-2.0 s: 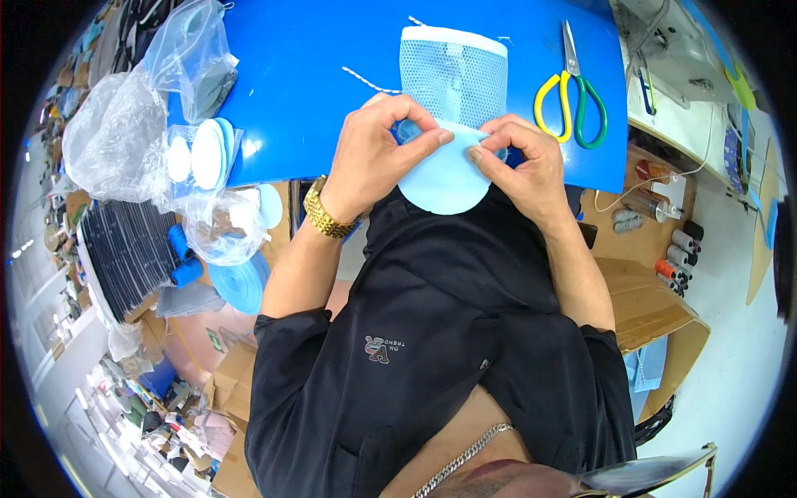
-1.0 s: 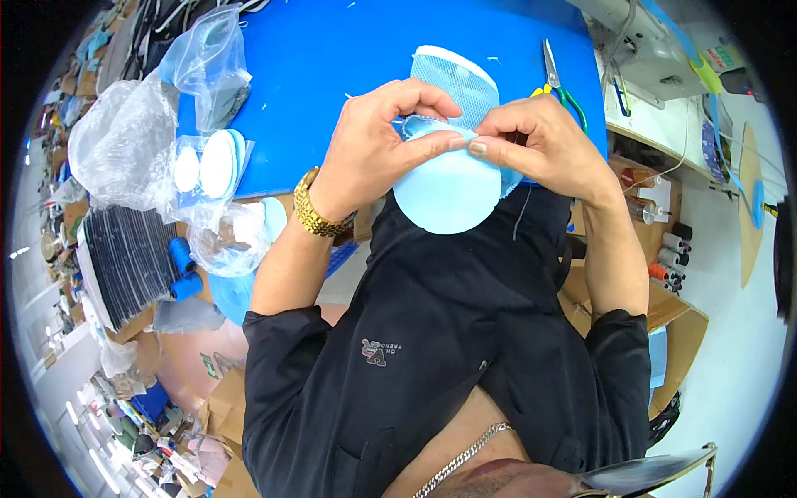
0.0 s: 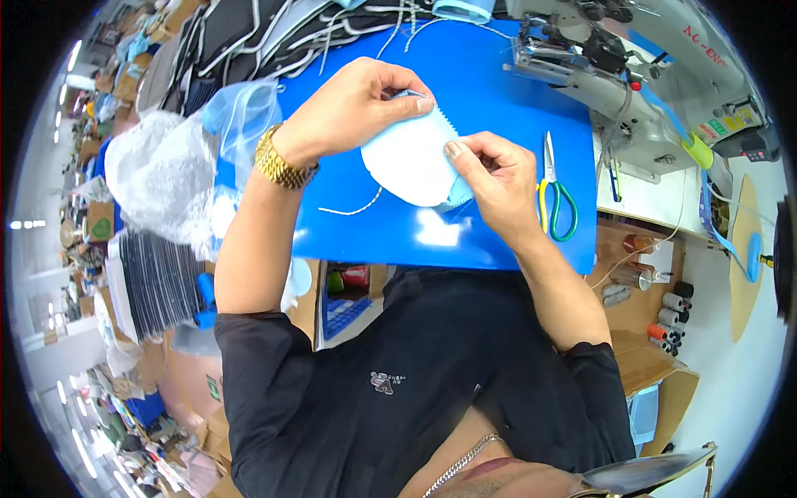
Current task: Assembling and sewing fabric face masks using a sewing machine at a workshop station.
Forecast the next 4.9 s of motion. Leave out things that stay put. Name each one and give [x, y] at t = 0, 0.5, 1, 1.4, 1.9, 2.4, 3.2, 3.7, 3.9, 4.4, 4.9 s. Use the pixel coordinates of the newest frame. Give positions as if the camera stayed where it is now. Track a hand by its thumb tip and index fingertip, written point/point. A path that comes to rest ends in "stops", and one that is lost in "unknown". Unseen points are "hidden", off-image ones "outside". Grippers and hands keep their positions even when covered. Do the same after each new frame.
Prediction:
light blue mesh drawstring pouch: [458, 194] [483, 131] [490, 120] [481, 115] [478, 111] [478, 104] [479, 106] [495, 76] [510, 65] [484, 85] [507, 59]
round light blue fabric piece: [411, 157] [498, 64] [506, 52] [500, 54] [497, 55] [499, 52] [489, 39] [528, 41] [548, 36] [513, 60] [527, 17]
left hand: [426, 107]/[423, 105] [496, 54]/[499, 48] [504, 48]/[507, 41] [497, 40]/[504, 36] [486, 42]/[492, 37] [497, 36]/[506, 30] [461, 30]/[462, 25] [267, 264]/[271, 264] [265, 283]/[263, 284] [280, 294]/[272, 284] [260, 291]/[256, 285]
right hand: [449, 151]/[447, 152] [511, 93]/[505, 100] [520, 87]/[514, 94] [515, 78]/[506, 84] [511, 74]/[502, 82] [512, 74]/[504, 84] [518, 81]/[514, 88] [555, 80]/[542, 83] [564, 79]/[551, 82] [536, 97]/[528, 102] [564, 74]/[552, 77]

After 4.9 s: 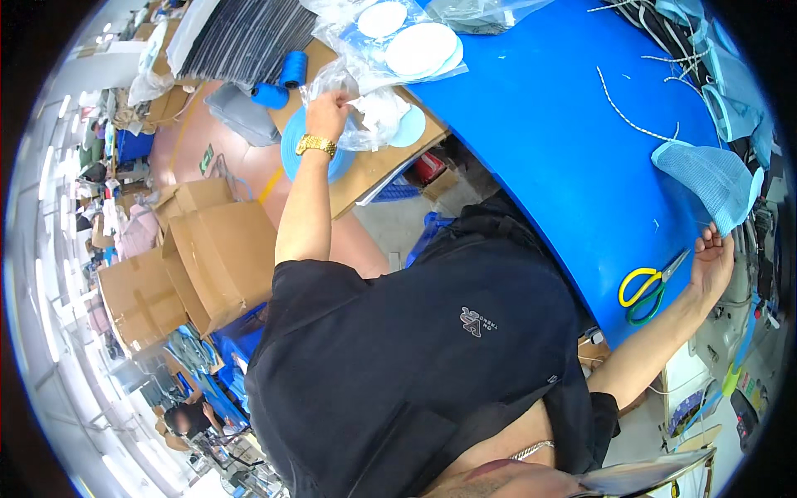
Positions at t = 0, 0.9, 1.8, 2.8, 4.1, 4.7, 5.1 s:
light blue mesh drawstring pouch: [710, 177] [703, 184] [703, 184] [703, 184] [691, 183] stops
round light blue fabric piece: [753, 189] [747, 196] [747, 196] [747, 196] [724, 197] stops
small white label: [350, 103] [486, 93] [639, 209] [635, 230] [719, 199] stops
left hand: [348, 106]/[347, 99] [471, 100]/[479, 96] [636, 210]/[642, 218] [629, 231]/[623, 235] [723, 192]/[715, 182] stops
right hand: [725, 232]/[717, 222] [685, 256]/[684, 239] [635, 229]/[628, 218] [640, 248]/[642, 234] [715, 196]/[702, 195] [713, 201]/[704, 199] [715, 203]/[705, 199]

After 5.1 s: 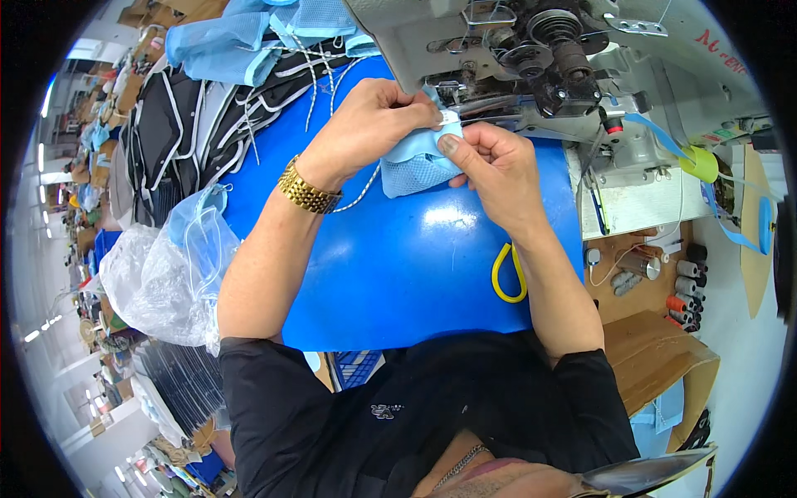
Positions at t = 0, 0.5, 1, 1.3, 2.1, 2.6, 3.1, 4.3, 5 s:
light blue mesh drawstring pouch: [413, 177] [415, 173] [416, 171] [419, 170] [450, 139] [359, 133] [439, 180] [443, 172] [439, 164]
round light blue fabric piece: [420, 144] [420, 141] [422, 135] [425, 131] [437, 99] [403, 90] [370, 86] stops
small white label: [448, 118] [447, 115] hidden hidden hidden hidden hidden [421, 95] [416, 92]
left hand: [436, 116]/[433, 121] [434, 113]/[434, 123] [435, 111]/[433, 117] [420, 96]/[416, 106] [427, 163]/[428, 152] [435, 187]/[425, 170] [433, 153]/[453, 127] [426, 136]/[442, 117] [422, 139]/[437, 117]
right hand: [441, 142]/[440, 150] [442, 139]/[440, 147] [446, 129]/[444, 143] [452, 127]/[451, 141] [463, 140]/[467, 148] [457, 166]/[457, 163] [446, 187]/[443, 160] [447, 154]/[441, 143] [448, 150]/[450, 145]

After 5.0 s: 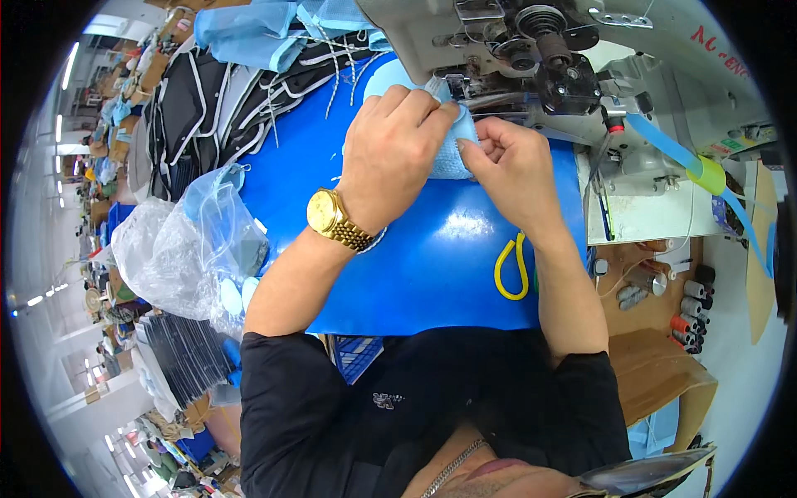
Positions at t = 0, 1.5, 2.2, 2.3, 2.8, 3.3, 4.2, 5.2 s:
light blue mesh drawstring pouch: [451, 157] [446, 147] [448, 144] [437, 149] [432, 179] [439, 184] [441, 172] [448, 166]
round light blue fabric piece: [392, 80] [431, 93] [432, 90] [432, 100] [442, 123] [442, 125] [444, 124] [435, 105]
small white label: [433, 86] hidden [392, 74] [390, 85] hidden hidden hidden hidden
left hand: [435, 131]/[451, 111] [428, 130]/[444, 108] [431, 126]/[446, 103] [419, 127]/[435, 105] [417, 147]/[434, 131] [424, 137]/[449, 114] [426, 131]/[445, 105] [436, 133]/[445, 118]
right hand: [461, 144]/[463, 140] [463, 131]/[478, 140] [468, 134]/[476, 126] [459, 154]/[467, 142] [452, 187]/[464, 176] [454, 154]/[451, 150] [451, 157]/[446, 135] [459, 145]/[458, 144]

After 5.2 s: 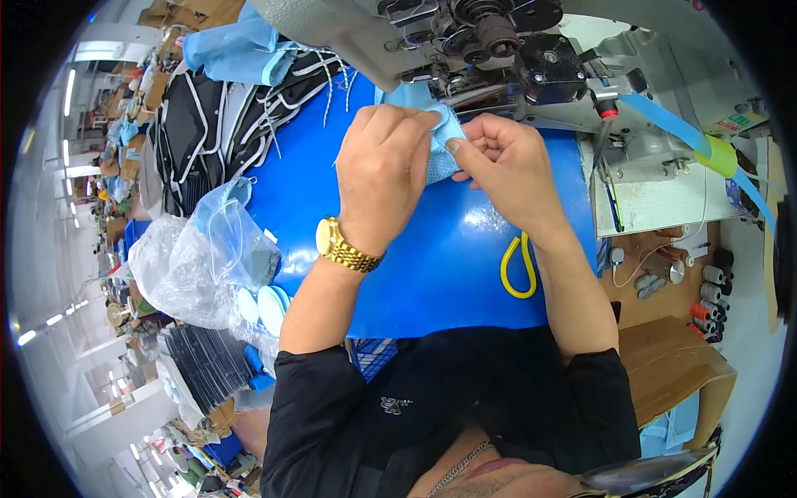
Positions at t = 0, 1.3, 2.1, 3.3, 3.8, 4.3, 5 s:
light blue mesh drawstring pouch: [441, 166] [410, 168] [435, 152] [446, 142] [444, 146] [365, 103] [356, 105]
round light blue fabric piece: [421, 105] [415, 113] [422, 97] [418, 92] [415, 102] [409, 94] [402, 90]
small white label: hidden [397, 118] hidden hidden [407, 105] hidden hidden
left hand: [424, 133]/[431, 117] [396, 150]/[398, 140] [422, 135]/[433, 119] [433, 132]/[437, 118] [431, 144]/[435, 134] [437, 131]/[441, 120] [439, 130]/[436, 116]
right hand: [450, 143]/[450, 142] [438, 167]/[436, 158] [449, 135]/[465, 150] [455, 134]/[458, 140] [452, 141]/[453, 147] [456, 133]/[451, 137] [460, 126]/[451, 132]

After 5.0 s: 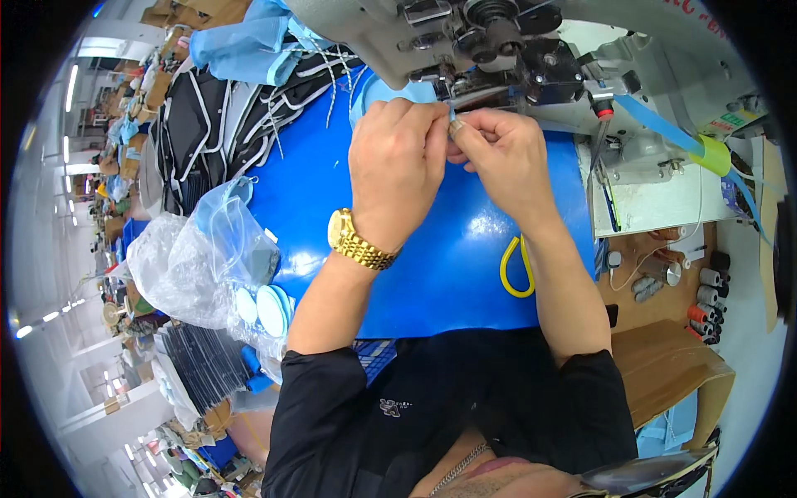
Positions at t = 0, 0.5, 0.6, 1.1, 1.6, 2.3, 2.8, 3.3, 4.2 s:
light blue mesh drawstring pouch: [360, 106] [423, 180] [422, 181] [429, 186] [431, 191] [421, 189] [440, 194] [428, 175] [429, 203]
round light blue fabric piece: [405, 92] [415, 108] [413, 110] [415, 106] [416, 103] stops
left hand: [440, 131]/[437, 117] [412, 148]/[423, 131] [413, 152]/[426, 136] [421, 157]/[433, 141] [426, 156]/[435, 140] [422, 142]/[438, 120] [432, 145]/[442, 120] [413, 137]/[417, 118] [442, 141]/[448, 121]
right hand: [460, 127]/[452, 133] [451, 149]/[445, 129] [447, 153]/[441, 128] [446, 153]/[437, 129] [444, 151]/[437, 127] [442, 162]/[440, 126] [471, 160]/[465, 124] [557, 124]/[550, 124] [427, 179]/[418, 141]

